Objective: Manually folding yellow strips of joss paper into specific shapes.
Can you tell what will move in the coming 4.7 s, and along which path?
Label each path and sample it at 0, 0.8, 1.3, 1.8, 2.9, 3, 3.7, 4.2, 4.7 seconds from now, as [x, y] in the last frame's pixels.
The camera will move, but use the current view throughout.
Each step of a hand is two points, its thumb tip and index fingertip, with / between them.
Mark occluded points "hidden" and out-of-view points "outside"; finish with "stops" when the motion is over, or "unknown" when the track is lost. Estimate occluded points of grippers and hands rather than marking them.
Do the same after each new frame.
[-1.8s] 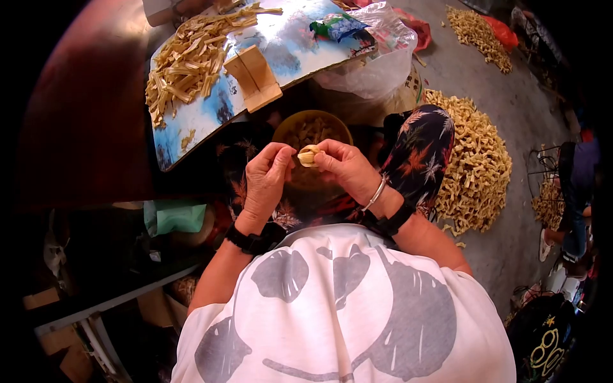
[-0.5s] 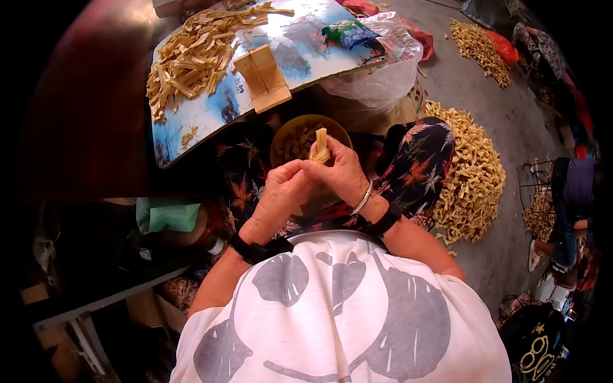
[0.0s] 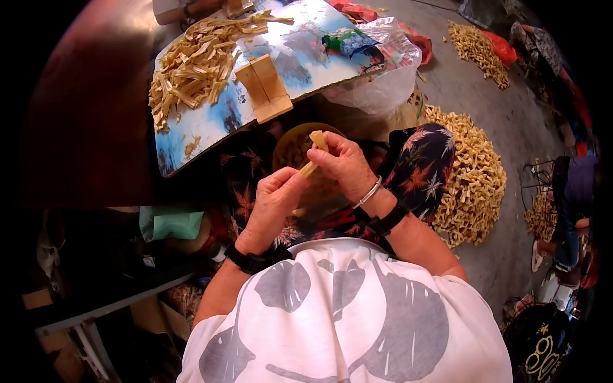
yellow paper strip: [309, 168] [252, 64] [246, 71] [262, 155] [318, 174] [326, 168] [317, 160] [306, 155] [296, 163]
left hand: [303, 176]/[307, 184] [242, 74]/[239, 73] [241, 77]/[240, 77] [259, 133]/[267, 124] [303, 168]/[312, 159] [303, 163]/[316, 151] [307, 156]/[324, 136] [302, 163]/[298, 159] [267, 153]/[269, 151]
right hand: [309, 152]/[313, 153] [267, 60]/[270, 54] [272, 75]/[269, 68] [322, 122]/[320, 123] [330, 169]/[331, 166] [337, 156]/[334, 157] [318, 156]/[308, 156] [317, 152]/[301, 157] [318, 173]/[316, 173]

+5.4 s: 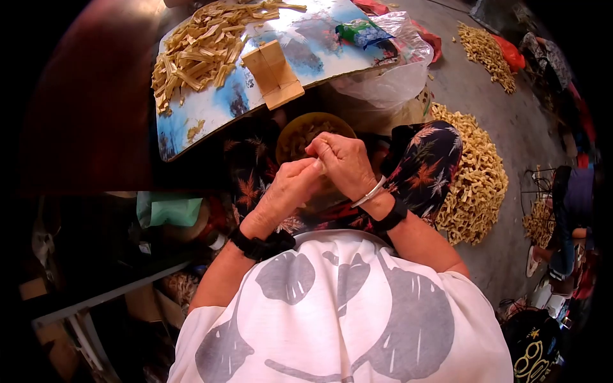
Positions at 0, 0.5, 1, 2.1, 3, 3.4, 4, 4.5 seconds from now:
yellow paper strip: [319, 165] [312, 159] [262, 66] [247, 135] [311, 166] [324, 182] [313, 166] [311, 171]
left hand: [319, 165]/[324, 176] [304, 162]/[308, 176] [248, 76]/[245, 77] [235, 99]/[246, 101] [314, 184]/[316, 179] [305, 185]/[319, 167] [308, 167]/[315, 159] [306, 171]/[308, 162]
right hand: [315, 139]/[316, 146] [318, 143]/[321, 145] [282, 53]/[287, 51] [334, 95]/[338, 91] [303, 215]/[304, 204] [324, 162]/[324, 170] [316, 171]/[314, 180] [317, 164]/[309, 169]

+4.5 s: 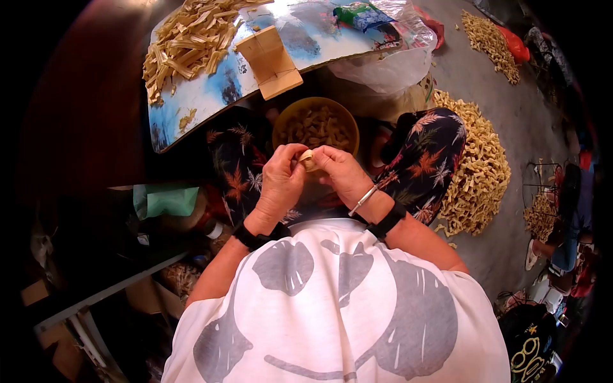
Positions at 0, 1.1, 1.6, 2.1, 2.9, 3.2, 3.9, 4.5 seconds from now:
yellow paper strip: [307, 159] [287, 147] [297, 156] [291, 158] [267, 91] [254, 44] [244, 119] [305, 136]
left hand: [302, 159]/[304, 150] [287, 150]/[292, 142] [290, 161]/[297, 156] [283, 159]/[286, 159] [254, 99]/[252, 103] [241, 53]/[237, 57] [244, 85]/[253, 84] [293, 144]/[303, 158]
right hand: [313, 152]/[306, 157] [299, 155]/[306, 149] [296, 135]/[304, 142] [290, 145]/[294, 140] [280, 73]/[281, 81] [273, 33]/[283, 33] [304, 64]/[302, 70] [303, 137]/[305, 133]

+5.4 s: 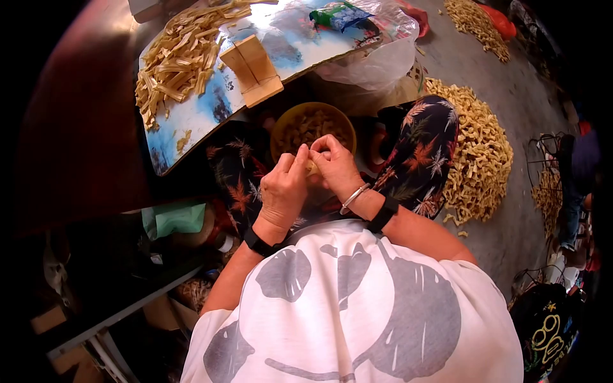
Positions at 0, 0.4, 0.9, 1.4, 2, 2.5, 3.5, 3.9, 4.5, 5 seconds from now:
yellow paper strip: [311, 167] [307, 165] [301, 157] [296, 152] [303, 153] [307, 148] [233, 62] [210, 75] [267, 141] hidden
left hand: [300, 168]/[306, 147] [299, 166]/[308, 148] [303, 162]/[304, 155] [279, 152]/[284, 146] [307, 161]/[312, 164] [297, 162]/[299, 169] [225, 65]/[224, 67] [214, 83]/[221, 82] [267, 137]/[274, 134] [175, 101]/[176, 96]
right hand: [310, 150]/[310, 150] [309, 157]/[304, 161] [305, 154]/[303, 161] [314, 157]/[314, 164] [298, 144]/[306, 143] [296, 159]/[301, 159] [260, 57]/[261, 53] [276, 62]/[269, 64] [309, 134]/[305, 130] [380, 125]/[371, 121]

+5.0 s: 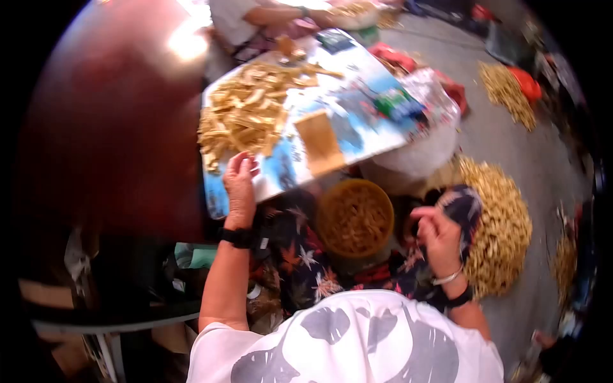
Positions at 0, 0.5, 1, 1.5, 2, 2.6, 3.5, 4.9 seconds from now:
long yellow paper strip: hidden [443, 243] [441, 229] [509, 182] [405, 201] [370, 190] [360, 217] [353, 236]
left hand: [245, 158]/[246, 152] [255, 159]/[259, 155] [259, 159]/[262, 158] [301, 167]/[303, 157] [420, 204]/[419, 194] [238, 181]/[275, 201] [330, 196]/[342, 195] [333, 204]/[347, 207]
right hand: [422, 220]/[415, 216] [453, 264]/[448, 264] [443, 223]/[442, 222] [527, 163]/[525, 153] [410, 206]/[411, 179] [436, 182]/[436, 177] [402, 154]/[379, 145] [375, 257]/[372, 247]

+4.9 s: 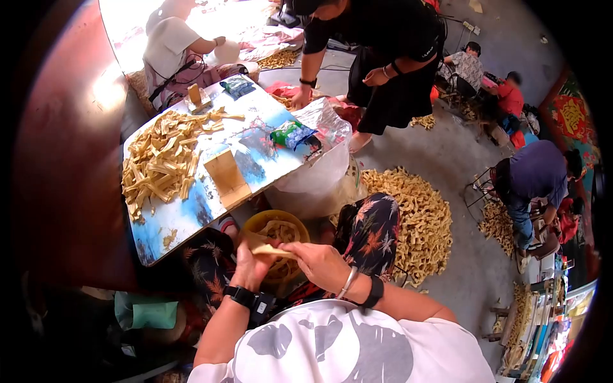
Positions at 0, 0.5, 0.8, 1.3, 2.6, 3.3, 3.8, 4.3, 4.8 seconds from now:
long yellow paper strip: [271, 251] [268, 242] [287, 246] [288, 252] [270, 252] [264, 246] [264, 262] [272, 256] [270, 242]
left hand: [248, 231]/[262, 232] [276, 249]/[281, 250] [290, 263]/[289, 262] [284, 264]/[285, 256] [259, 250]/[261, 249] [268, 256]/[268, 249] [257, 261]/[258, 257] [269, 263]/[274, 266] [265, 260]/[269, 265]
right hand: [296, 263]/[290, 254] [283, 267]/[274, 256] [293, 265]/[287, 260] [289, 243]/[294, 242] [273, 255]/[280, 247] [266, 242]/[266, 243] [263, 256]/[266, 251] [268, 242]/[269, 249] [262, 248]/[267, 249]

